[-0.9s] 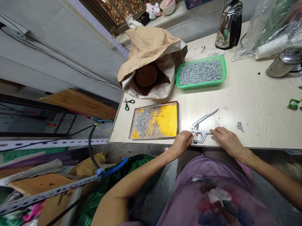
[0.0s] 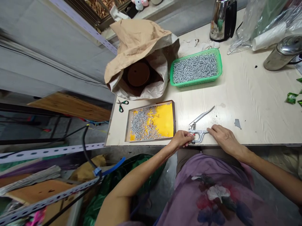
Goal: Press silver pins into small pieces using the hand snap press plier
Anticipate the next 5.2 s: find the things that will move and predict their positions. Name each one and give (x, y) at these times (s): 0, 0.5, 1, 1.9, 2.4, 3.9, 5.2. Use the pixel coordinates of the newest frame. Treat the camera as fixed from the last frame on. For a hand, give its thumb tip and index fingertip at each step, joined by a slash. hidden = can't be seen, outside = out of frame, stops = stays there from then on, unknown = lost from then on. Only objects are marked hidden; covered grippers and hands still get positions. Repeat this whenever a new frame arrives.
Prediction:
silver hand snap press plier: (198, 129) (197, 129) (198, 129) (208, 127) (196, 128) (196, 132) (198, 130)
small silver pin: (193, 134) (194, 135) (194, 134) (194, 136) (194, 137) (199, 90) hidden
left hand: (195, 137)/(192, 140) (195, 139)/(193, 141) (195, 136)/(194, 136) (209, 129)/(208, 127) (221, 144)/(217, 130) (155, 113)/(157, 115) (195, 138)/(193, 140)
right hand: (216, 132)/(209, 133) (208, 134)/(204, 116) (209, 130)/(208, 122) (212, 126)/(213, 130) (211, 113)/(211, 114) (199, 91)/(195, 91) (209, 135)/(207, 120)

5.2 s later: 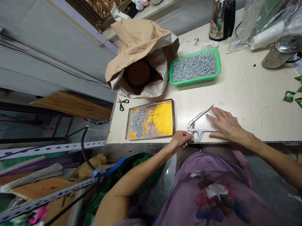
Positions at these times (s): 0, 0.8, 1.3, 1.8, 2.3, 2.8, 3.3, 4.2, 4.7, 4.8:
silver hand snap press plier: (197, 128) (204, 126) (208, 128) (196, 125) (196, 134) (199, 131) stops
small silver pin: (192, 134) hidden hidden (191, 134) (187, 119) (182, 100) (183, 90) hidden hidden hidden
small silver pin: hidden hidden hidden hidden hidden hidden hidden (151, 121) (189, 133) (190, 133)
left hand: (193, 136)/(192, 138) (202, 134)/(201, 125) (206, 131)/(208, 127) (211, 138)/(212, 127) (218, 151)/(220, 139) (150, 114)/(152, 116) (150, 116)/(152, 117) (152, 119)/(150, 121) (189, 135)/(189, 136) (190, 134)/(189, 136)
right hand: (208, 133)/(205, 118) (210, 129)/(209, 121) (211, 128)/(211, 128) (211, 127)/(210, 119) (192, 128)/(193, 128) (184, 102)/(180, 104) (179, 91)/(178, 91) (153, 115)/(153, 117) (199, 132)/(195, 128) (204, 134)/(201, 129)

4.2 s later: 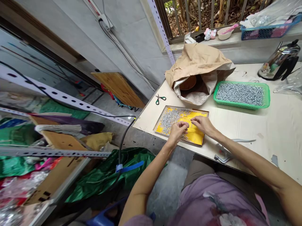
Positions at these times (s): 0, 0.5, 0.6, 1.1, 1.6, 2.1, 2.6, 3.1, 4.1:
silver hand snap press plier: (225, 154) (225, 151) (224, 151) (223, 147) (222, 146) (222, 147) (230, 146) (234, 148) (229, 139)
small silver pin: (188, 125) (218, 151) (218, 152) (220, 151) (219, 152) (220, 152) hidden hidden hidden
left hand: (190, 124)/(187, 125) (218, 153)/(217, 154) (218, 153)/(217, 154) (219, 154)/(218, 156) (220, 155)/(219, 156) (221, 155)/(219, 156) (234, 153)/(235, 140) (234, 151)/(234, 148) (246, 188)/(244, 179)
right hand: (191, 121)/(190, 123) (236, 155)/(229, 149) (238, 160)/(233, 153) (239, 151)/(238, 155) (233, 157)/(234, 134) (234, 151)/(233, 137) (234, 151)/(233, 140) (239, 148)/(238, 151) (216, 153)/(218, 155)

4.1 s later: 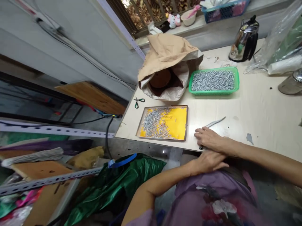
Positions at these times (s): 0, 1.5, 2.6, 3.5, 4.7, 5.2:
silver hand snap press plier: (209, 127) (205, 137) (207, 137) (206, 137) (216, 134) (206, 133)
small silver pin: hidden (188, 129) (202, 143) (202, 143) hidden (195, 143)
left hand: (227, 168)/(225, 160) (188, 129)/(188, 129) (202, 145)/(202, 148) (204, 145)/(203, 148) (219, 135)/(218, 135) (230, 154)/(230, 142)
right hand: (199, 143)/(201, 144) (215, 139)/(215, 141) (219, 138)/(218, 142) (218, 144)/(213, 123) (218, 134)/(220, 136) (221, 123)/(222, 124)

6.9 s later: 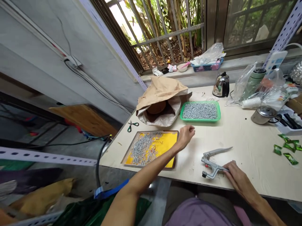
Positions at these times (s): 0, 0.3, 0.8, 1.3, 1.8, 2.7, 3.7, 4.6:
silver hand snap press plier: (212, 163) (202, 165) (192, 164) (190, 166) (187, 165) (196, 162) (197, 163) (209, 164)
left hand: (192, 131)/(194, 130) (187, 112)/(187, 109) (157, 135)/(156, 134) (160, 156)/(161, 150) (160, 143)/(161, 146) (193, 172)/(190, 176) (192, 175)/(190, 177) (206, 171)/(208, 158)
right hand: (225, 170)/(223, 171) (215, 169)/(213, 171) (207, 170)/(206, 171) (206, 171)/(206, 171) (205, 170)/(205, 170) (207, 170)/(206, 173) (203, 170)/(201, 152) (211, 170)/(211, 162)

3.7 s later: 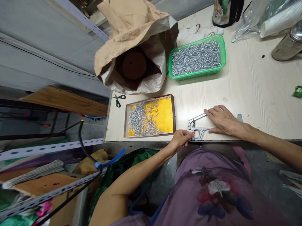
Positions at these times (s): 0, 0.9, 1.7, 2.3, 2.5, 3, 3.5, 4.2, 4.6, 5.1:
silver hand snap press plier: (198, 126) (212, 125) (195, 124) (189, 128) (189, 128) (189, 128) (189, 128) (189, 128) (190, 129) (197, 127)
small silver pin: (193, 132) hidden hidden hidden hidden (191, 61) hidden hidden hidden hidden
small silver pin: hidden hidden hidden hidden hidden hidden (157, 114) (156, 121) (189, 133) (193, 133)
left hand: (195, 134)/(193, 137) (208, 129)/(210, 116) (216, 134)/(216, 122) unknown
right hand: (206, 129)/(202, 112) (213, 128)/(213, 120) (212, 116)/(210, 113) (191, 132)/(195, 133) (187, 129)/(190, 132) (189, 61)/(190, 65) (194, 116)/(193, 118) (163, 117)/(158, 116) (199, 124)/(195, 123) (211, 130)/(205, 127)

